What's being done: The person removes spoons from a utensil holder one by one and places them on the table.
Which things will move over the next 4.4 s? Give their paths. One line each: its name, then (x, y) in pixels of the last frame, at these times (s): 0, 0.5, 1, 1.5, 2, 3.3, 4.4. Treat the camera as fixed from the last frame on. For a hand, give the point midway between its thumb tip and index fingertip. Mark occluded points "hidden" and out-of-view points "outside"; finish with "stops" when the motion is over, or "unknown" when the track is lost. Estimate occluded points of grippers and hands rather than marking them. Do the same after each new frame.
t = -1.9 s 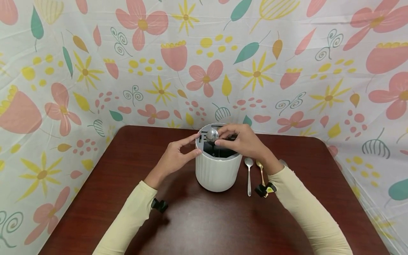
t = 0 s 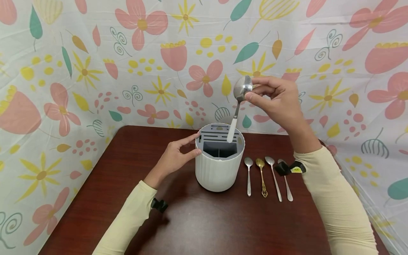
white-handled steel spoon: (238, 108) (262, 110) (280, 119) (292, 135) (298, 148) (304, 173) (301, 175)
right hand: (254, 91) (282, 90) (300, 102) (310, 118) (312, 130) (313, 155) (311, 157)

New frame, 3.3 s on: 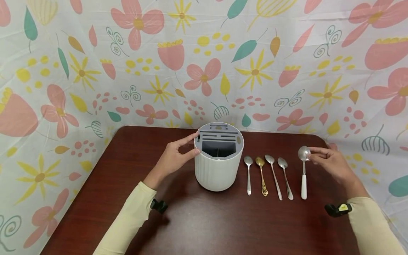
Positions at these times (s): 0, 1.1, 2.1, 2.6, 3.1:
right hand: (313, 153) (311, 155) (306, 156) stops

